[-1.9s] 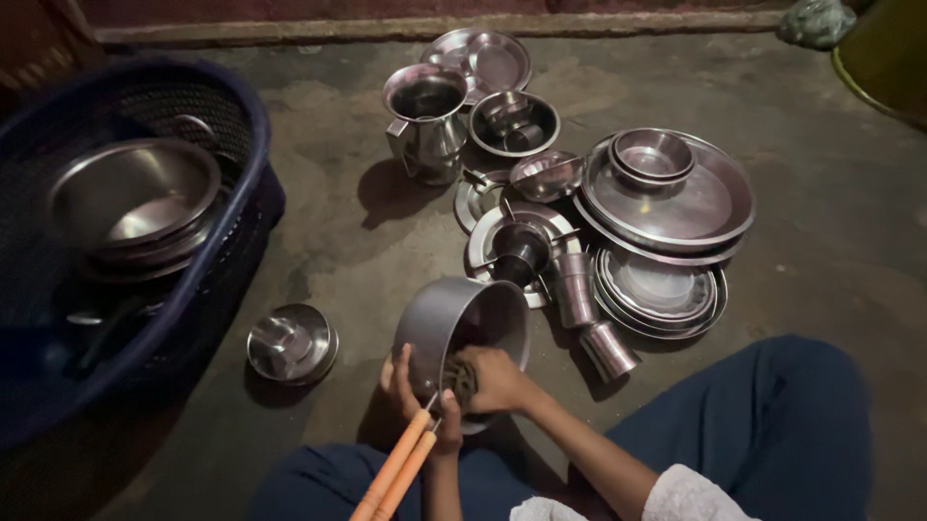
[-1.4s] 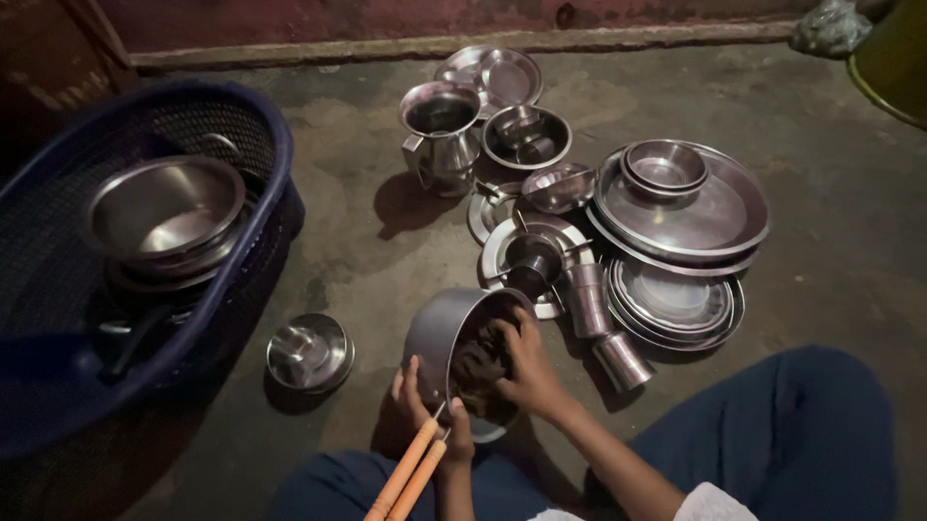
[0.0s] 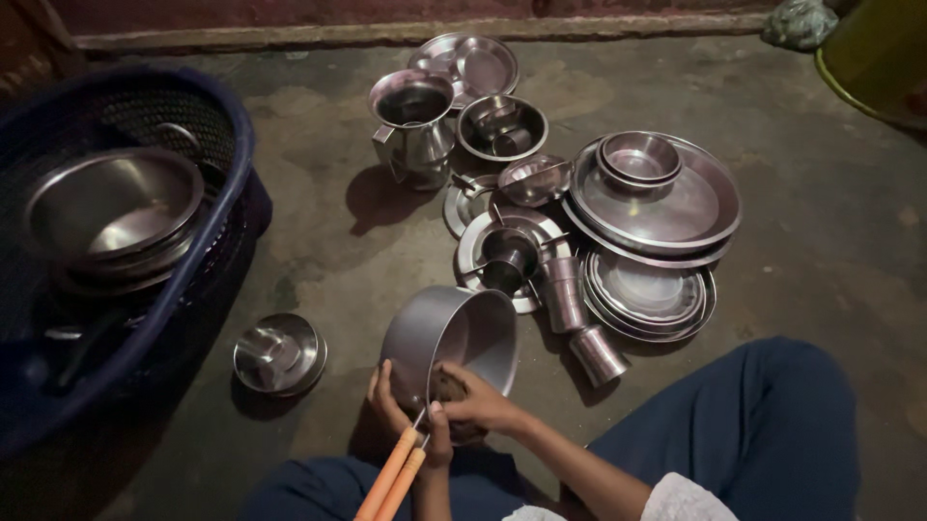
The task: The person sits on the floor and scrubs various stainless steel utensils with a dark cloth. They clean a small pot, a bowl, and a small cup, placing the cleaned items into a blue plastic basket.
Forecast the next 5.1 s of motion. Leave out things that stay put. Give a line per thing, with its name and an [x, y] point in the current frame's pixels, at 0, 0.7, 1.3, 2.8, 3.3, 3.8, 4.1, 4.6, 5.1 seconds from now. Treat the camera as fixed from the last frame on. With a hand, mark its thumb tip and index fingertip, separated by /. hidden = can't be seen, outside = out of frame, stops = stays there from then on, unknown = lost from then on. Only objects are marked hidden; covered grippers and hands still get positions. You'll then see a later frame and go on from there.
metal saucepan with orange handle: [449, 357] [453, 360] [472, 354] [438, 350] [435, 324] [432, 320] [424, 318] [409, 321] [459, 343]
dark brown cloth: [453, 398] [487, 333] hidden [442, 406] [446, 360] [449, 352] [450, 343] [486, 330] [552, 316]
left hand: [444, 401]/[386, 364] [457, 399]/[400, 360] [476, 397]/[428, 355] [406, 398]/[363, 374] [415, 384]/[377, 381] [420, 379]/[377, 373] [402, 383]/[375, 368] [384, 392]/[365, 374] [389, 405]/[385, 372]
right hand: [441, 410]/[428, 377] [486, 362]/[479, 334] [460, 379]/[462, 362] [462, 454]/[422, 388] [458, 384]/[445, 376] [457, 381]/[448, 364] [457, 378]/[446, 358] [500, 345]/[525, 310] [539, 307]/[529, 296]

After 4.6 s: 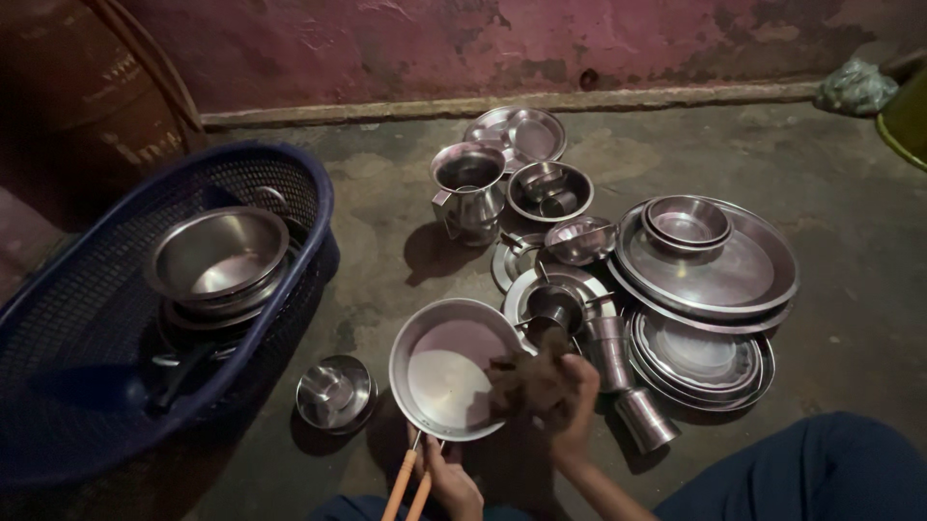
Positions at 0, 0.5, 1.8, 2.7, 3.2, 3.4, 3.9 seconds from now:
metal saucepan with orange handle: [456, 369] [504, 394] [544, 474] [522, 491] [520, 488] stops
dark brown cloth: [530, 382] [598, 373] [548, 397] [536, 419] [547, 416] [557, 408] [552, 397]
left hand: [429, 437]/[413, 418] [434, 451]/[431, 418] [437, 466]/[444, 481] [386, 484]/[392, 474] [385, 479]/[395, 460] [415, 437]/[421, 420] [442, 433]/[462, 411]
right hand: [544, 399]/[569, 364] [584, 362]/[575, 351] [542, 405]/[549, 418] [533, 403]/[529, 398] [544, 386]/[560, 381] [555, 385]/[551, 392] [541, 404]/[553, 376]

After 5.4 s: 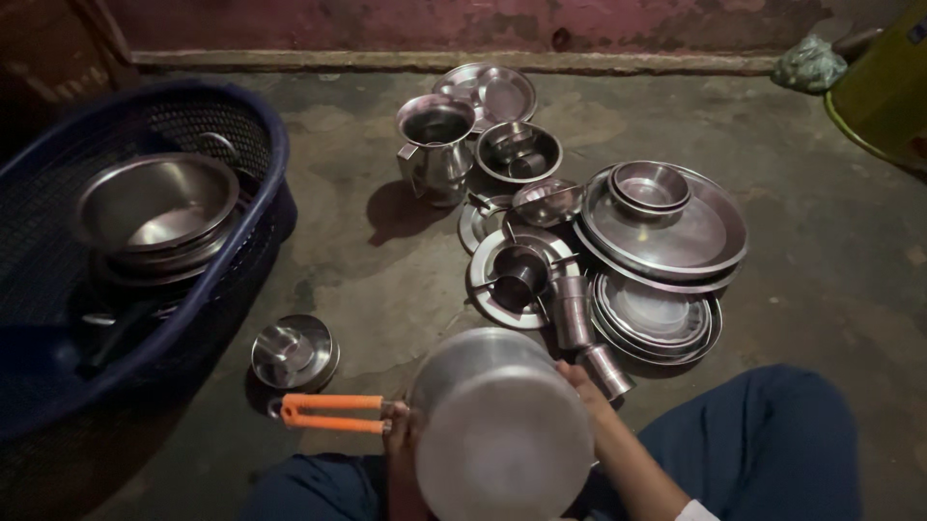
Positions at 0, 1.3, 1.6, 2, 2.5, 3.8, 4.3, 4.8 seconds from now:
metal saucepan with orange handle: [501, 427] [476, 418] [470, 396] [454, 388] [452, 388] [467, 381] [470, 386] [474, 384]
dark brown cloth: hidden [477, 366] [475, 360] [470, 345] [463, 357] [467, 392] [467, 404] [477, 383]
left hand: [405, 413]/[429, 410] [465, 439]/[439, 425] [437, 425]/[421, 396] [390, 421]/[388, 374] [392, 420]/[391, 377] [451, 416]/[397, 367] [458, 424]/[407, 377] [460, 425]/[423, 381]
right hand: [563, 363]/[548, 375] [492, 389]/[505, 334] [504, 375]/[507, 336] [495, 371]/[503, 337] [499, 370]/[501, 347] [476, 398]/[480, 362] [468, 435]/[482, 415] [491, 393]/[493, 349]

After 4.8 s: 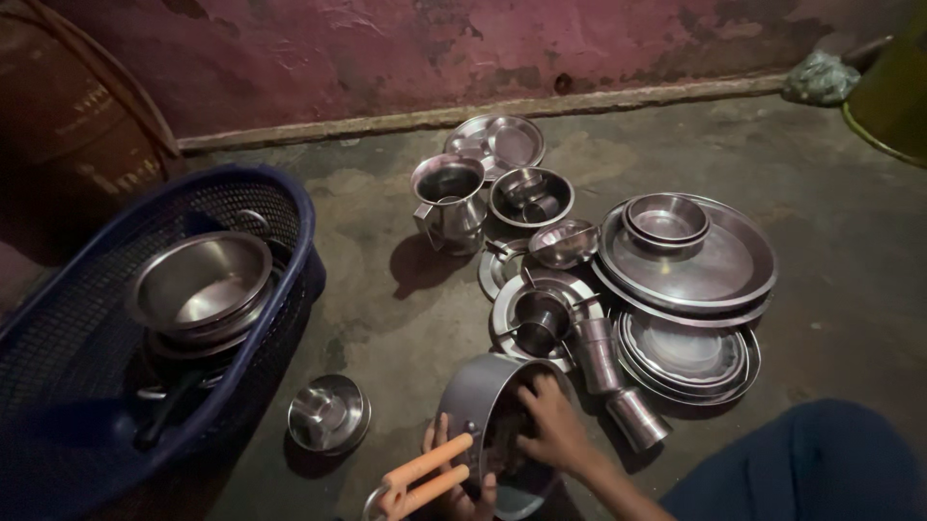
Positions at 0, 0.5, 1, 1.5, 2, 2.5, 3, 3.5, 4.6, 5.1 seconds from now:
dark brown cloth: [508, 428] [494, 445] [505, 463] [514, 421] [510, 477] [500, 431] [519, 402] [504, 438] [495, 432] [506, 463]
left hand: [491, 476]/[451, 431] [489, 470]/[438, 424] [497, 479]/[446, 422] [495, 476]/[439, 421] [501, 479]/[444, 422] [496, 473]/[442, 419] [510, 471]/[462, 419] [499, 468]/[445, 419] [487, 463]/[435, 420] [491, 466]/[438, 420]
right hand: [523, 439]/[521, 392] [490, 472]/[492, 411] [490, 435]/[478, 428] [522, 385]/[490, 394] [484, 465]/[473, 459] [499, 430]/[489, 410] [510, 414]/[509, 390] [498, 426]/[518, 411] [495, 470]/[508, 397] [497, 478]/[475, 441]

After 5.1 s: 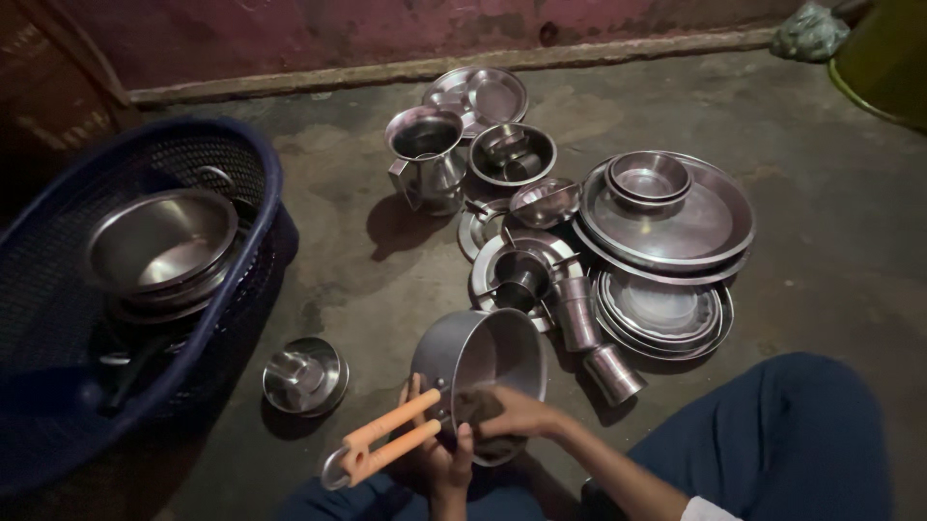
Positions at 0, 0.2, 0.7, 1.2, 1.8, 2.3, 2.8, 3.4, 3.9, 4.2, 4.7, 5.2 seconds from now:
metal saucepan with orange handle: [478, 382] [477, 382] [478, 381] [469, 384] [405, 382] [456, 343] [474, 327] [410, 317] [370, 320] [385, 269] [345, 245] [346, 251]
dark brown cloth: [484, 420] [472, 386] [479, 386] [490, 375] [512, 425] [512, 432] [532, 399] [509, 420] [505, 431] [490, 406] [417, 369] [427, 380]
left hand: [468, 422]/[415, 379] [469, 424]/[415, 380] [473, 422]/[421, 378] [457, 422]/[405, 389] [407, 442]/[351, 443] [452, 413]/[396, 390] [370, 423]/[431, 406] [456, 428]/[442, 379] [455, 406]/[432, 373] [422, 385]/[415, 376] [383, 410]/[416, 426] [410, 394]/[433, 402]
right hand: [474, 434]/[453, 399] [473, 404]/[463, 352] [484, 404]/[486, 354] [479, 390]/[499, 345] [492, 390]/[487, 389] [502, 382]/[493, 389] [522, 359]/[525, 368] [495, 382]/[493, 381] [485, 446]/[478, 433] [459, 401]/[457, 392] [386, 346]/[382, 343] [401, 344]/[397, 350]

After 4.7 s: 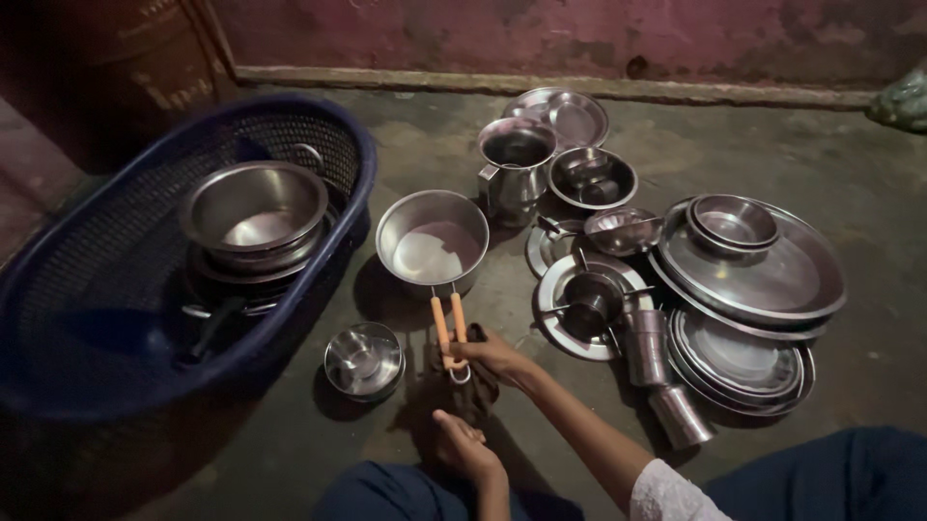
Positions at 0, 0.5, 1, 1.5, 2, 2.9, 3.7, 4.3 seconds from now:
dark brown cloth: [475, 376] [484, 389] [527, 396] [519, 403] [515, 398] [581, 358] [578, 363] [570, 372]
left hand: [435, 412]/[464, 434] [459, 400]/[479, 412] [546, 411]/[513, 382] [530, 415]/[498, 395] [506, 410]/[484, 391] [515, 406]/[510, 416] [505, 407]/[511, 431] [504, 407]/[514, 423]
right hand: [449, 348]/[443, 344] [465, 348]/[456, 353] [585, 364]/[580, 354] [614, 359]/[653, 323] [520, 441]/[528, 370] [574, 386]/[607, 337] [568, 387]/[601, 340] [567, 394]/[587, 345]

